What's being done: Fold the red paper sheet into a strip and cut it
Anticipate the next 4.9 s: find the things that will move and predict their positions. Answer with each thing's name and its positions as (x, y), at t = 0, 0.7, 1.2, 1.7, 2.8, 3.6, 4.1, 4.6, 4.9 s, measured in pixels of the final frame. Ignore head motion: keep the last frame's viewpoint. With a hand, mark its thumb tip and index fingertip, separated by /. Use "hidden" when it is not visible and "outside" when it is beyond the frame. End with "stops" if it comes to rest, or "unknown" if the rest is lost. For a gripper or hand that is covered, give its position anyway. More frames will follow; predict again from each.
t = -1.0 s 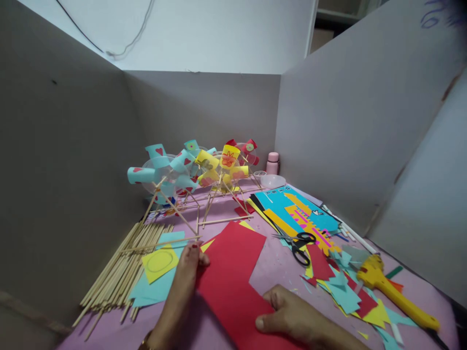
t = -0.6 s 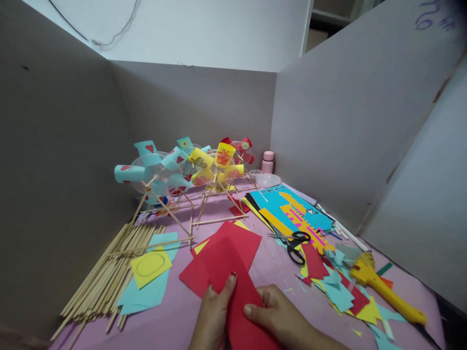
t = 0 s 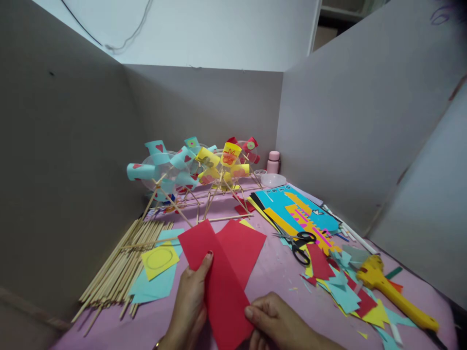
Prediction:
folded red paper strip: (217, 283) (222, 281) (233, 289) (268, 306) (220, 317) (240, 275) (220, 262) (231, 269) (241, 271)
black-handled scissors: (296, 243) (296, 243) (296, 243) (296, 243) (296, 243) (296, 243) (297, 240) (286, 239) (267, 269)
left hand: (216, 252)/(216, 252) (222, 256)/(222, 256) (236, 263)/(238, 265) (274, 303)/(280, 295) (253, 288)/(258, 279) (239, 265)/(243, 272) (223, 257)/(222, 253) (231, 261)/(228, 255) (239, 265)/(246, 262)
right hand: (244, 306)/(245, 337) (250, 324)/(269, 349) (258, 283)/(249, 292) unknown

